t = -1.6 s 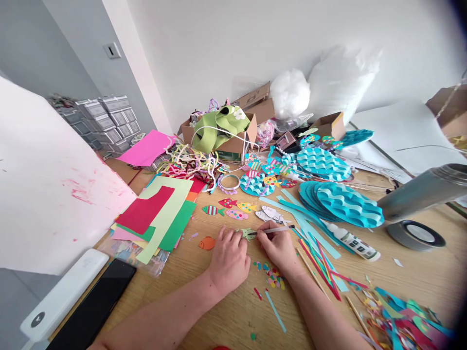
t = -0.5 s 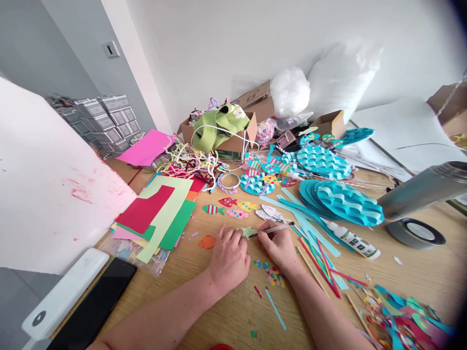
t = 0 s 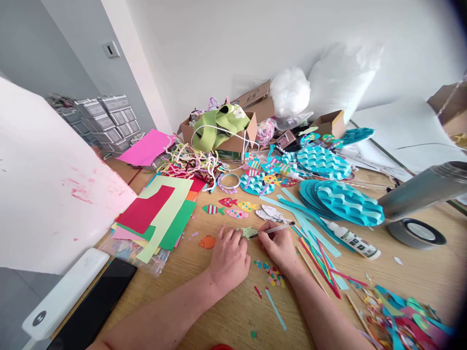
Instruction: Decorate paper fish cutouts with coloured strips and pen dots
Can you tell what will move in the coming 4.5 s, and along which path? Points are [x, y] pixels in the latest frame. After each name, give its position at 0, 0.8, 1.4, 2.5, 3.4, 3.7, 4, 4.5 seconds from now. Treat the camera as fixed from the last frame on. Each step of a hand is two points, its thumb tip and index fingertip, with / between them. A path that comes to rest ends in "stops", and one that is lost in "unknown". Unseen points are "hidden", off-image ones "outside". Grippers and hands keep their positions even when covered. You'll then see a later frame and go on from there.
right hand: [260, 233]/[260, 236] [260, 232]/[260, 236] [260, 233]/[259, 236] [264, 225]/[265, 226] [259, 225]/[262, 230] stops

